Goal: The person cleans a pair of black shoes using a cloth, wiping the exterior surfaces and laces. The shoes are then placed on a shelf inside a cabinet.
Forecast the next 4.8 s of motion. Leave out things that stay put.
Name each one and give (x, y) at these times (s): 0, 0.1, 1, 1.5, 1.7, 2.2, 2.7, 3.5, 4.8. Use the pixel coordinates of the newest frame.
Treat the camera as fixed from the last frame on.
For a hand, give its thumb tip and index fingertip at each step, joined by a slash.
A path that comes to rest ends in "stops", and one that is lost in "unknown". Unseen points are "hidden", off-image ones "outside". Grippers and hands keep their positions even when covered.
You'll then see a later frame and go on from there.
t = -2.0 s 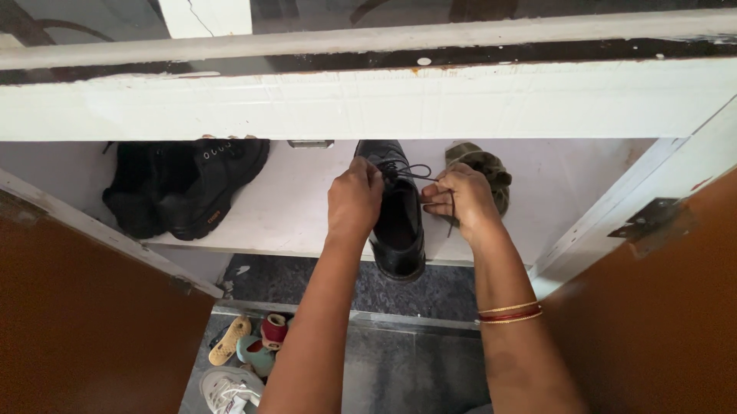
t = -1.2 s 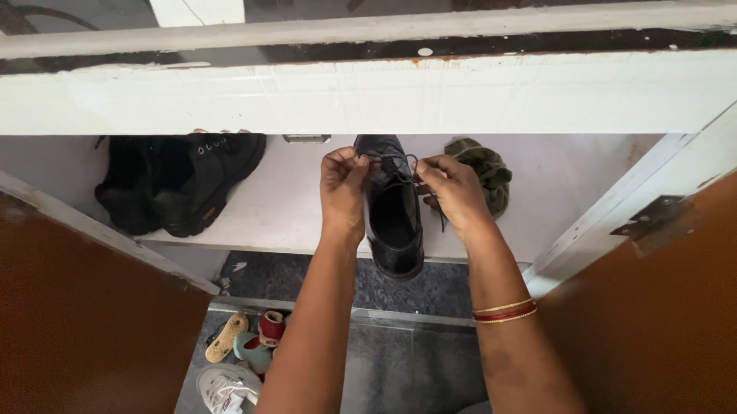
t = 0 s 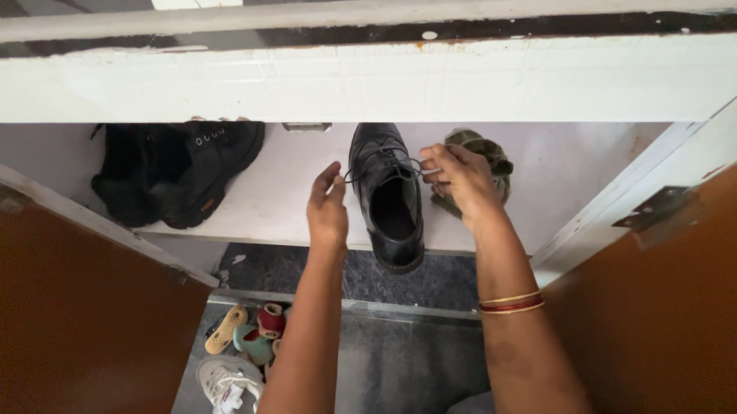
left hand: (339, 178)/(338, 168) (352, 172)/(348, 159) (381, 164)/(380, 159) (375, 162)/(371, 164) (375, 162)/(376, 158) (375, 154)/(374, 152) (372, 147)/(376, 147) (382, 169)/(383, 162) (396, 307)/(372, 281)
right hand: (435, 150)/(424, 157) (420, 155)/(416, 159) (416, 164)/(412, 154) (417, 158)/(415, 161) (422, 155)/(418, 154) (410, 164)/(411, 163) (411, 164)/(410, 163) (404, 173)/(407, 167) (402, 232)/(417, 214)

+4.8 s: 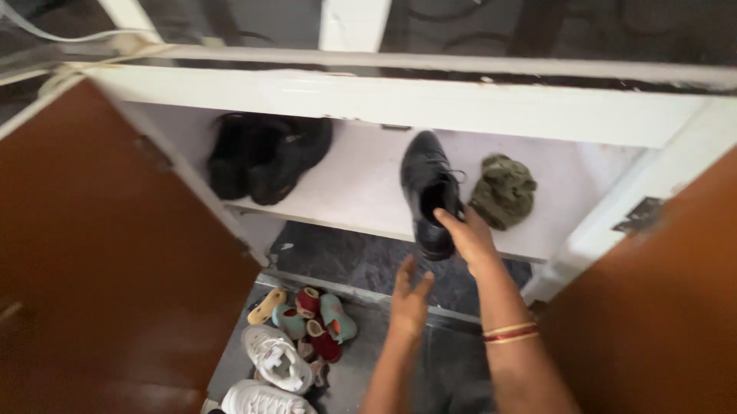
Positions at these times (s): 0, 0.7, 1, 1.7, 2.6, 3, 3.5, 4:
black leather lace-up shoe: (431, 192) (369, 167) (341, 173) (336, 167) (335, 155) stops
left hand: (430, 272)/(410, 255) (356, 242)/(342, 222) (304, 239)/(304, 224) (288, 244)/(304, 230) (292, 248)/(301, 235) (254, 294)/(253, 284) outside outside
right hand: (440, 213)/(452, 205) (379, 207)/(380, 185) (331, 206)/(345, 183) (296, 208)/(315, 185) (336, 257)/(333, 223) (277, 327)/(275, 302) outside outside

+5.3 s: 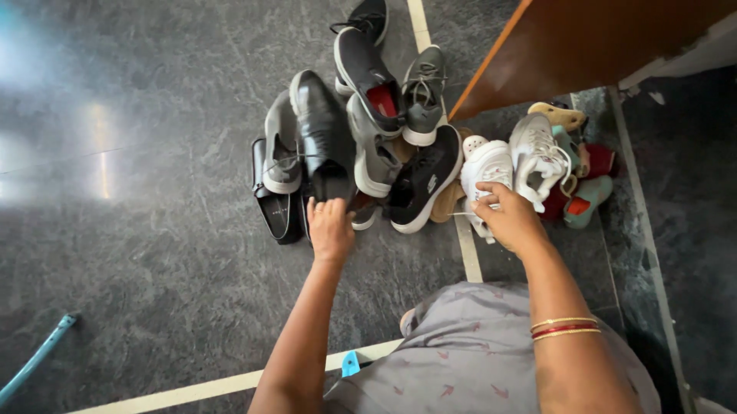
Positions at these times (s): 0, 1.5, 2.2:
black leather lace-up shoe: (322, 138) (435, 141) outside
left hand: (352, 213)/(345, 208) (396, 147)/(420, 142) outside
right hand: (474, 205)/(477, 186) (477, 192)/(486, 173) outside

